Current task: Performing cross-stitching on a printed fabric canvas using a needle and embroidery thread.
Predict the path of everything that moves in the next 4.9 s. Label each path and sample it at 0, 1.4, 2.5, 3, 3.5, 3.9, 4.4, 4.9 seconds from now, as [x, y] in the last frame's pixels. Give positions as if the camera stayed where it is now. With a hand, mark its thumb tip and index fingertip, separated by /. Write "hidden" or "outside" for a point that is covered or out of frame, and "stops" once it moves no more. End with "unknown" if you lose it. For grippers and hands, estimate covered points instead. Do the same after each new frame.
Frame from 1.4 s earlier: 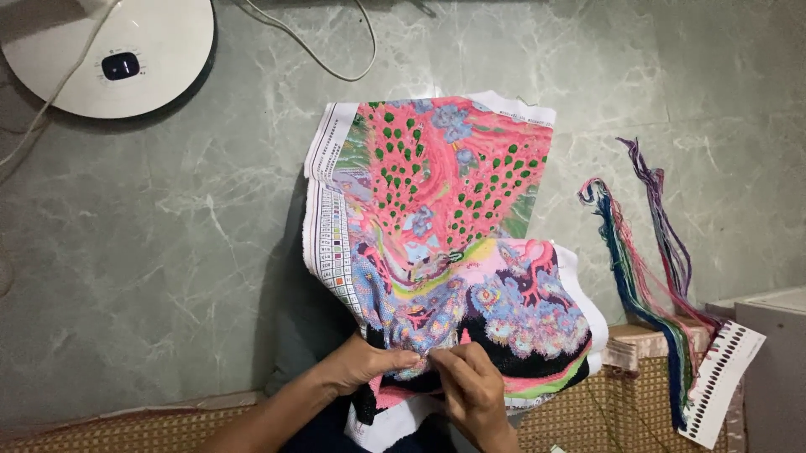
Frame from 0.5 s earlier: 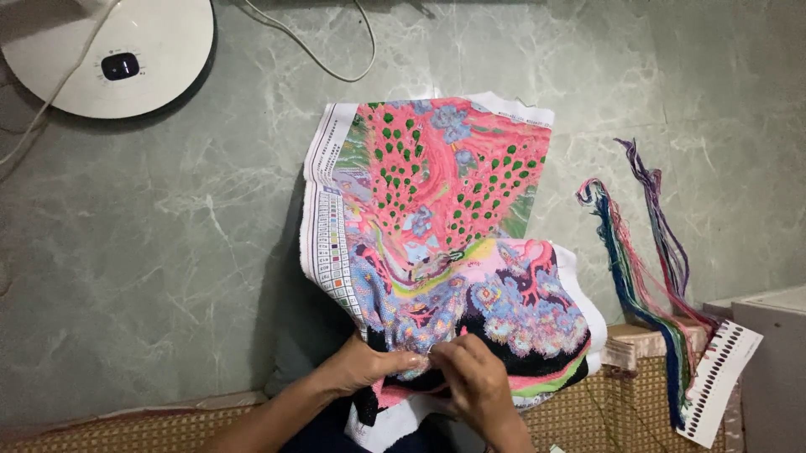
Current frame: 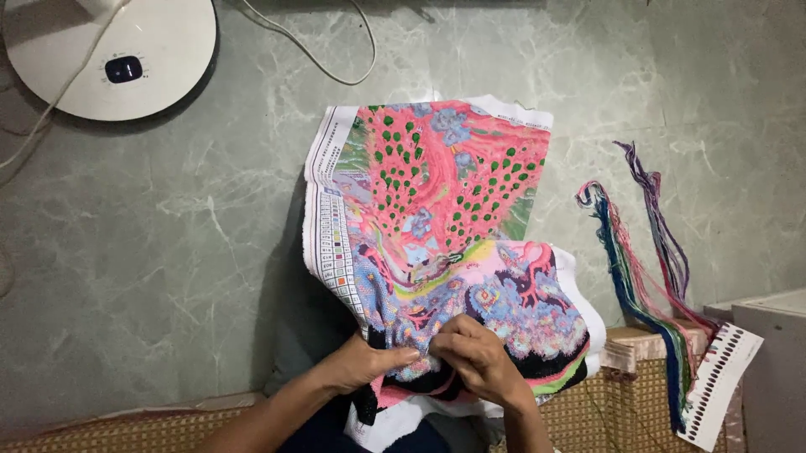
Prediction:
needle with pale embroidery thread: [428, 350] [437, 358] hidden [466, 366] [427, 359] stops
right hand: [439, 351]/[434, 351] [443, 367]/[439, 348] unknown

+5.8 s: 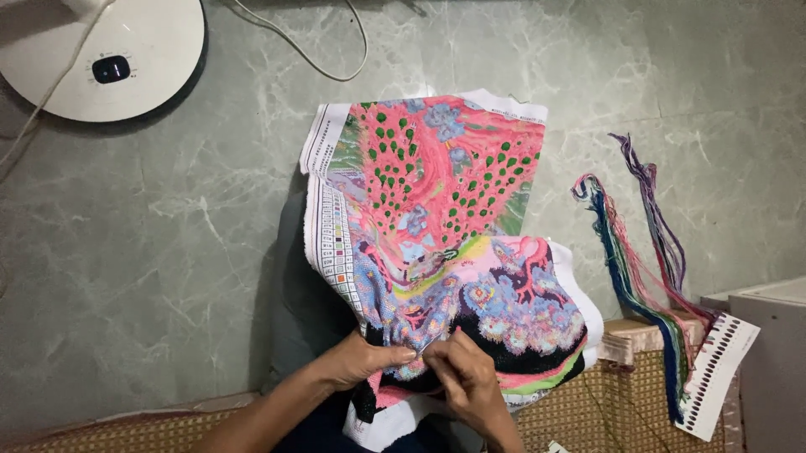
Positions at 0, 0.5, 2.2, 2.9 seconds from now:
needle with pale embroidery thread: [422, 352] [422, 352] [428, 420] [422, 358]
right hand: [430, 362]/[426, 359] [428, 360]/[424, 361] [448, 429]/[452, 430] [431, 370]/[426, 354]

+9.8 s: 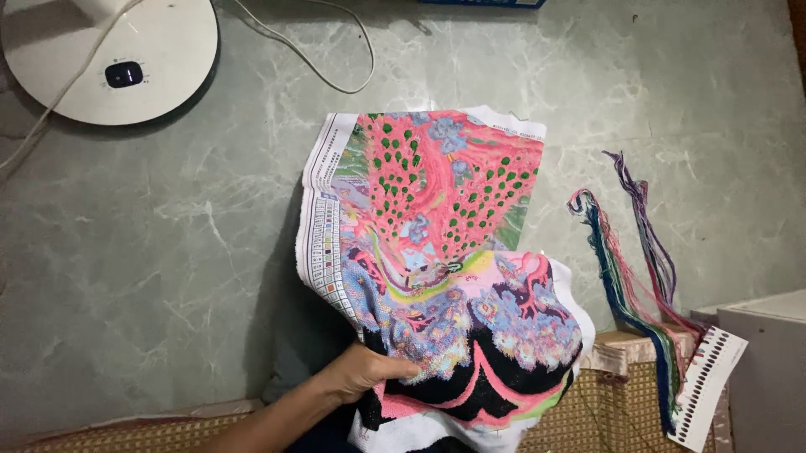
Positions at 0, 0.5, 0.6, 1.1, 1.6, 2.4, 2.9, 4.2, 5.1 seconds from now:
needle with pale embroidery thread: hidden [451, 365] [427, 366] [424, 366] [499, 360] [423, 361] [423, 361] [427, 368] [419, 380]
left hand: [412, 375]/[421, 359] [414, 376]/[424, 341] [417, 377]/[425, 348] [420, 378]/[427, 352] [414, 369]/[424, 335] [410, 367]/[420, 342] [410, 368]/[418, 349] [412, 371]/[423, 344] [408, 384]/[421, 360]

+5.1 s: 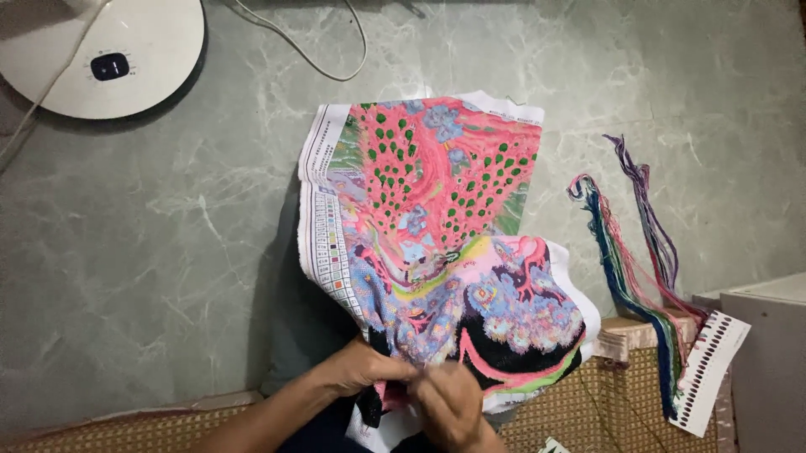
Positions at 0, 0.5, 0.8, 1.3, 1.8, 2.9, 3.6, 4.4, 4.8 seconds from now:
needle with pale embroidery thread: [419, 371] [428, 364] [432, 360] [428, 356] stops
left hand: [409, 376]/[421, 351] [409, 363]/[423, 330] [410, 363]/[424, 336] [411, 364]/[422, 338] [410, 364]/[422, 336] [412, 364]/[421, 340] [408, 357]/[418, 327] stops

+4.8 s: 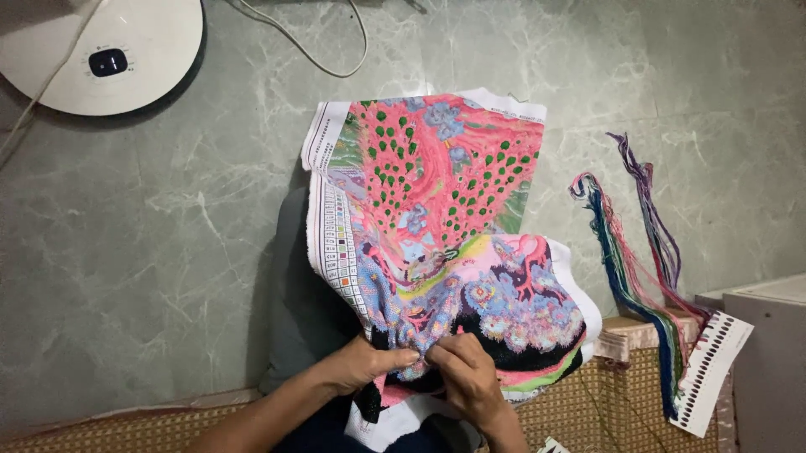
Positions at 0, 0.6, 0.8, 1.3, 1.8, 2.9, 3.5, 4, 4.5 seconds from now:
needle with pale embroidery thread: [424, 354] [427, 355] [427, 353] [427, 355] [424, 358] [459, 346] [435, 359] [427, 352] [425, 352]
right hand: [432, 360]/[427, 354] [441, 360]/[431, 356] [442, 357]/[432, 354] [438, 362]/[432, 357] [431, 367]/[429, 355] [475, 351]/[470, 343] [443, 367]/[443, 355] [435, 367]/[431, 353] [437, 369]/[429, 352]

